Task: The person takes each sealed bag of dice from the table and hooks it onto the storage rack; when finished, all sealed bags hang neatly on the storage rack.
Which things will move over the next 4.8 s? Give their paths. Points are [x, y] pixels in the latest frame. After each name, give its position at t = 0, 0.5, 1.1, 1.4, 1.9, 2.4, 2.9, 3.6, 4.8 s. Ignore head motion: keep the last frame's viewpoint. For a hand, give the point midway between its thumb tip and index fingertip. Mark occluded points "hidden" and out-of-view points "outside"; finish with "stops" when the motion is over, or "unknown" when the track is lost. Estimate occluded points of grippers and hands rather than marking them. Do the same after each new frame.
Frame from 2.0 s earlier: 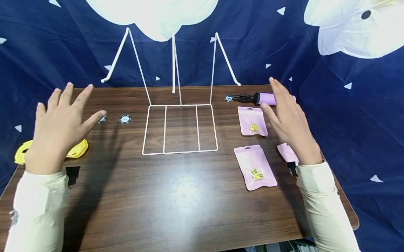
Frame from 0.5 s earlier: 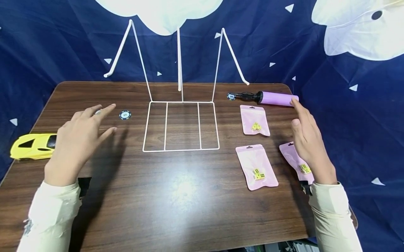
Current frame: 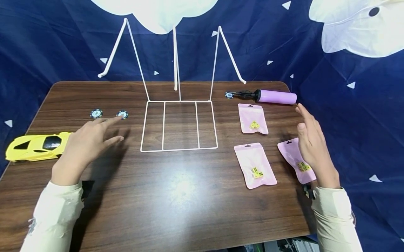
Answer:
left hand: [115, 126] [122, 132] [131, 139] [134, 144] [136, 146] [136, 146] [135, 148] stops
right hand: [295, 112] [296, 116] [297, 122] [299, 125] [303, 133] [310, 142] [312, 151] [311, 155] [307, 158]

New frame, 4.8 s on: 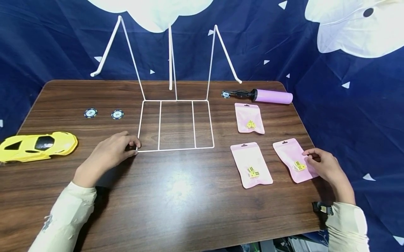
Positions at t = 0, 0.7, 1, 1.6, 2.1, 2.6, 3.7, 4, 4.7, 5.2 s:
large pink sealed bag of yellow dice: [295, 160] [296, 157] [298, 153] [295, 140] [293, 133] [281, 121] [272, 116] [273, 115] [260, 118] [247, 117]
right hand: [302, 157] [306, 153] [309, 149] [309, 139] [306, 132] [295, 122] [284, 118] [286, 118] [272, 120] [260, 120]

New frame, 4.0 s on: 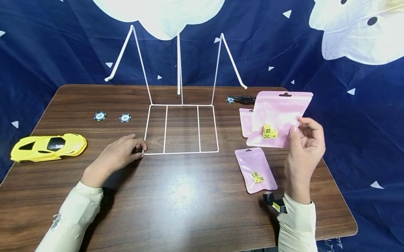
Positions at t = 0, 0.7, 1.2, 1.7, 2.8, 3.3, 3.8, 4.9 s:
large pink sealed bag of yellow dice: [278, 120] [265, 122] [252, 121] [236, 119] [208, 118] [199, 117] [191, 118] [176, 116]
right hand: [291, 122] [277, 124] [265, 124] [250, 124] [225, 121] [218, 120] [211, 120] [199, 119]

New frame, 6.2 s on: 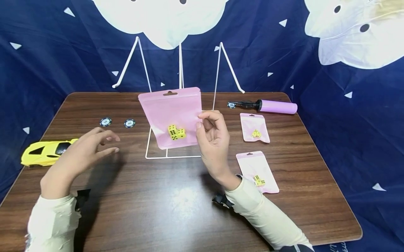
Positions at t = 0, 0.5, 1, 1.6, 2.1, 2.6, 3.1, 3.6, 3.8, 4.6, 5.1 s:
large pink sealed bag of yellow dice: [172, 118] [164, 119] [152, 119] [130, 115] [123, 114] [120, 114] [125, 112] [128, 101] stops
left hand: [112, 146] [96, 144] [84, 145] [79, 145] [80, 145] [84, 146] [83, 146] [85, 146] [85, 146] [100, 150] [109, 151]
right hand: [193, 120] [185, 119] [175, 120] [156, 116] [147, 114] [144, 112] [147, 110] [172, 112] [179, 112] [203, 113] [215, 117]

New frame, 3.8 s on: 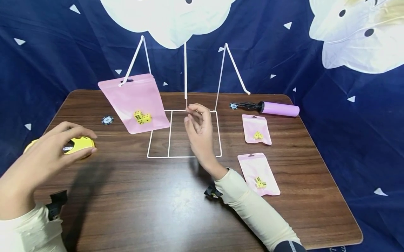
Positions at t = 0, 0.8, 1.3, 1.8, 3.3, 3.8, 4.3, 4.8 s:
left hand: [88, 144] [103, 148] [112, 149] [128, 153] [141, 156] stops
right hand: [183, 112] [207, 114] [218, 118] [232, 124] [259, 135] [261, 140] [266, 147] [272, 156]

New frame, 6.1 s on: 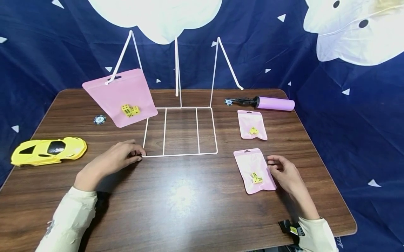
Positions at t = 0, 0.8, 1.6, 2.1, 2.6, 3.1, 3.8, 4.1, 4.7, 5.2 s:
pale pink sealed bag of yellow dice: [254, 171] [254, 171] [257, 174] [256, 169] [255, 151] [259, 140] [266, 131] [267, 128] [269, 126] [271, 126]
right hand: [264, 164] [262, 165] [265, 166] [265, 160] [267, 147] [272, 139] [280, 132] [281, 129] [284, 128] [287, 127]

